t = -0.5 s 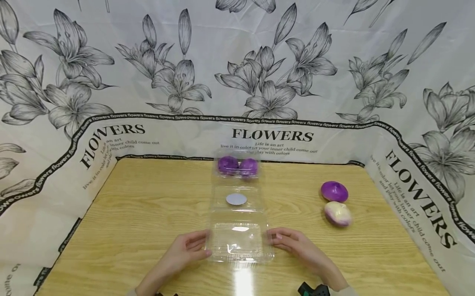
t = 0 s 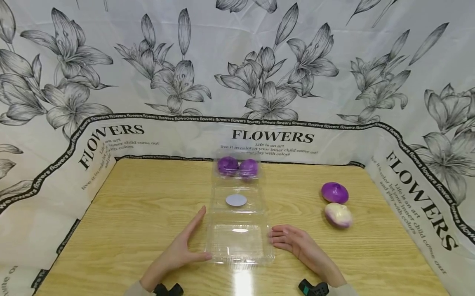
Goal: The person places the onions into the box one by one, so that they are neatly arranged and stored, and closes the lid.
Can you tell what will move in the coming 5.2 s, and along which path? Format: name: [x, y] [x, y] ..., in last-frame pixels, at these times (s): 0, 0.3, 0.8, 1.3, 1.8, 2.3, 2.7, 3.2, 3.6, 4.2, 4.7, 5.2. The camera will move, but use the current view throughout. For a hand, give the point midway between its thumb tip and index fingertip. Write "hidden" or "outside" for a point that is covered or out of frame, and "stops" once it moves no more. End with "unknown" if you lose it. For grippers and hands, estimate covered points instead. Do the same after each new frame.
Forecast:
white onion with purple tinge: [338, 215] [338, 215] [338, 215] [338, 215] [338, 215] [337, 213] [339, 214] [338, 215] [336, 217] [334, 217] [326, 213] [313, 211]
left hand: [217, 230] [220, 236] [220, 238] stops
right hand: [285, 229] [285, 228] [308, 208] [357, 200] [357, 205] [346, 208] [346, 209] [345, 209] [342, 213] [342, 214] [333, 212] [321, 209]

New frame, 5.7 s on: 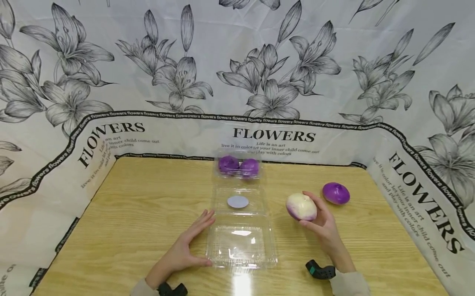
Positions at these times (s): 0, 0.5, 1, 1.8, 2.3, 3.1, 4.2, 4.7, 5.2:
white onion with purple tinge: [301, 207] [282, 207] [257, 222] [229, 237] stops
right hand: [309, 206] [288, 206] [263, 222] [236, 236] [233, 239] [243, 229] [333, 184] [345, 192] [343, 192]

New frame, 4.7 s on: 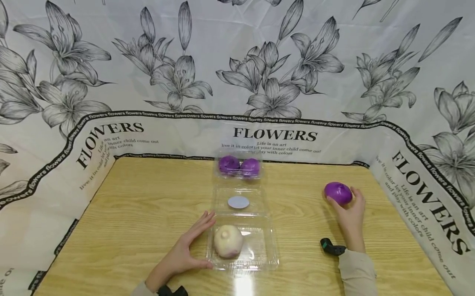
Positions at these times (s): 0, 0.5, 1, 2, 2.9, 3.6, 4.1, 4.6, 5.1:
purple onion: [338, 193] [338, 194] [335, 192] [334, 191] [311, 182] [285, 195] [270, 207] [259, 219] [256, 235]
right hand: [347, 192] [346, 192] [345, 191] [343, 188] [319, 182] [295, 194] [279, 205] [268, 217] [263, 234]

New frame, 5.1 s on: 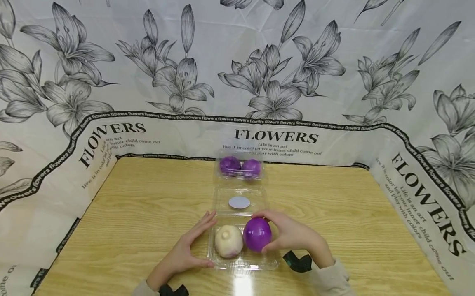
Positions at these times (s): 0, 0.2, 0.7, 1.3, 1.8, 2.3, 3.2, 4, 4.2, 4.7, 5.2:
clear plastic clamshell box with oval label: [243, 244] [243, 244] [243, 244] [243, 244] [244, 242] [244, 242] [243, 248] [243, 240] [242, 237] [241, 231] [241, 230]
purple onion: [258, 234] [258, 242] [258, 248] [259, 243] stops
right hand: [264, 234] [264, 241] [264, 243] [282, 197] [274, 202] [273, 204] [276, 212] [285, 215] [284, 216] [279, 226] [279, 228]

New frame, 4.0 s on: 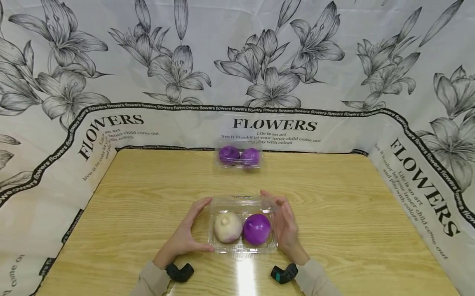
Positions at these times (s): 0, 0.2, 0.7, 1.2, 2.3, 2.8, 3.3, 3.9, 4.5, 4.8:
clear plastic clamshell box with oval label: [243, 228] [242, 225] [241, 219] [241, 219] [239, 212] [239, 211] stops
white onion with purple tinge: [228, 227] [228, 227] [228, 227] [228, 227] [228, 227] [228, 227] [228, 227] [228, 227] [228, 227] [225, 207]
purple onion: [257, 229] [257, 229] [257, 229] [257, 229] [257, 229] [257, 229] [257, 229] [257, 229] [257, 229] [252, 209]
left hand: [220, 223] [221, 224] [220, 226] [219, 222] [219, 227] [218, 223] [220, 224] [217, 224] [216, 209] [220, 208]
right hand: [284, 203] [283, 204] [278, 213] [279, 215] [275, 227] [276, 224] [274, 224] [279, 222] [278, 211] [274, 209]

